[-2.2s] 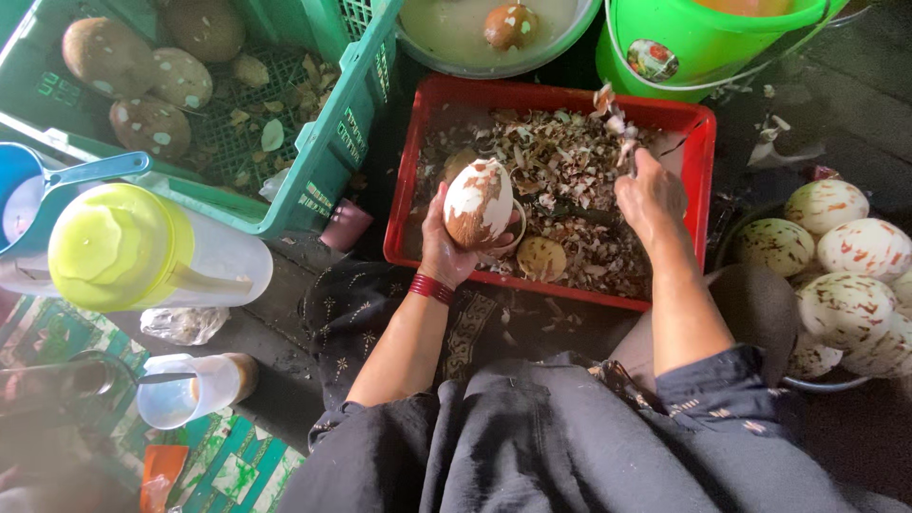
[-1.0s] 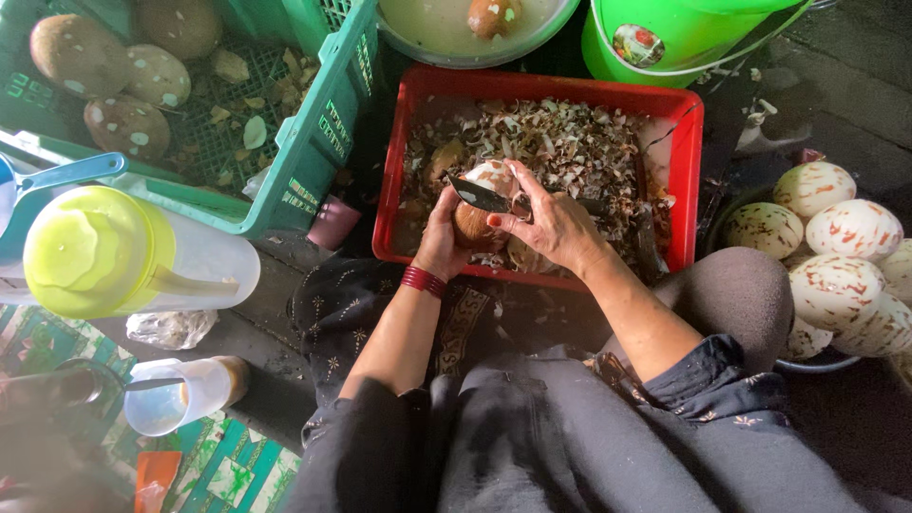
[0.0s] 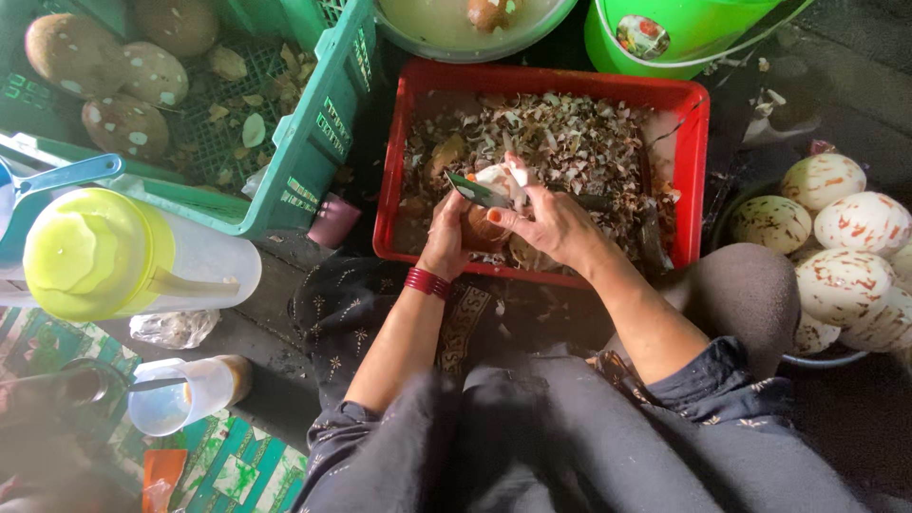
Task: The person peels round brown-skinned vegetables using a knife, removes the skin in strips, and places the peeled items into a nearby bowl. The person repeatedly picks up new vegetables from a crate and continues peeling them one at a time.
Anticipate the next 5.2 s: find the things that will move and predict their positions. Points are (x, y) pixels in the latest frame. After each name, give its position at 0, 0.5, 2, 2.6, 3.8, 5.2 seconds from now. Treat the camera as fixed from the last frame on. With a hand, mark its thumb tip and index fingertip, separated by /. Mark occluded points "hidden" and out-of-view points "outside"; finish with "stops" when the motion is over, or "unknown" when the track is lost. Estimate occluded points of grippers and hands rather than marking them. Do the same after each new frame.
partly peeled coconut: (489, 208) (490, 213) (493, 203) (468, 186) (470, 197) (487, 207)
wooden-handled knife: (499, 201) (508, 173) (540, 194) (518, 216) (614, 175) (614, 175)
small hand peeler: hidden hidden hidden hidden (546, 186) (506, 196)
left hand: (462, 183)/(488, 174) (471, 191)/(487, 181) (479, 227)/(485, 164) (468, 202)/(444, 160) (436, 198)/(473, 175) (515, 246)/(489, 174)
right hand: (495, 205)/(510, 161) (509, 187)/(517, 163) (540, 166)/(508, 188) (504, 191)/(486, 205) (557, 220)/(542, 179) (513, 183)/(512, 187)

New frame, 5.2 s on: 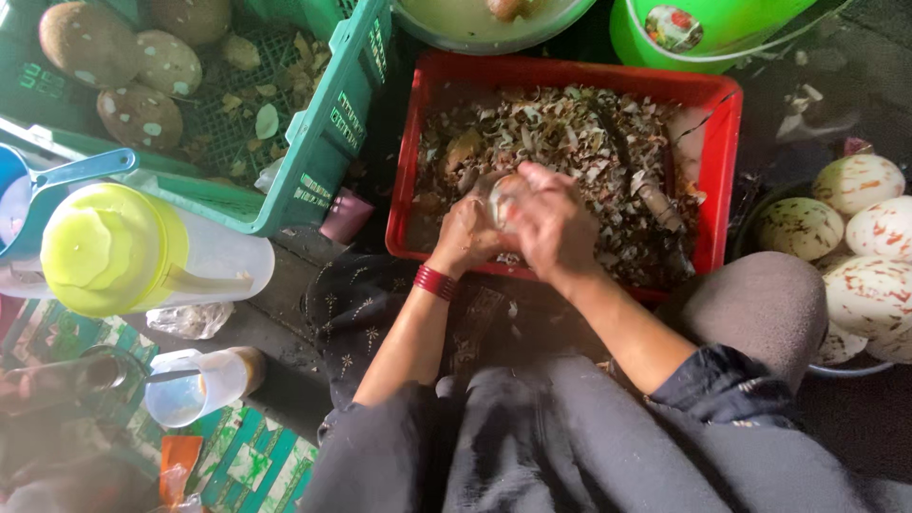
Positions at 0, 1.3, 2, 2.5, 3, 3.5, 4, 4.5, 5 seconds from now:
small hand peeler: (522, 192) (497, 182) (532, 173) (524, 168) (535, 170) (542, 165) (531, 178) (528, 175) (540, 168)
left hand: (529, 244)/(504, 169) (521, 240)/(493, 188) (514, 238)/(510, 171) (513, 247)/(499, 174) (513, 250)/(504, 171) (536, 242)/(512, 167) (524, 220)/(507, 167) (520, 212)/(502, 161) (518, 219)/(512, 159)
right hand: (529, 180)/(528, 183) (506, 199)/(514, 183) (530, 163)/(532, 178) (520, 173)/(525, 171) (526, 169)/(515, 184) (546, 171)/(546, 191) (532, 179)/(531, 183) (526, 187)/(532, 179) (529, 172)/(525, 184)

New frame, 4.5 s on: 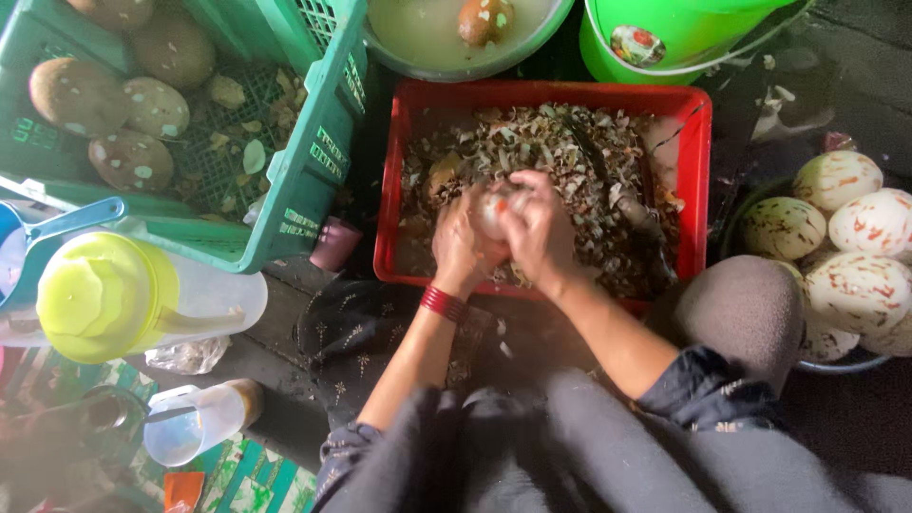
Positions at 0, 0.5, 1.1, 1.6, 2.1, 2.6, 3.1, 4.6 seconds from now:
small hand peeler: (513, 191) (525, 183) (520, 183) (520, 184) (521, 189) (526, 179) (516, 191) (532, 184)
left hand: (508, 227)/(486, 179) (507, 234)/(495, 176) (519, 251)/(492, 193) (523, 255)/(494, 187) (519, 242)/(494, 182) (526, 249)/(490, 181) (516, 237)/(480, 184) (526, 248)/(495, 190)
right hand: (512, 202)/(518, 194) (514, 188)/(512, 198) (513, 186)/(511, 191) (515, 184)/(532, 177) (517, 190)/(522, 202) (514, 187)/(510, 196) (508, 196)/(516, 192) (520, 172)/(517, 193)

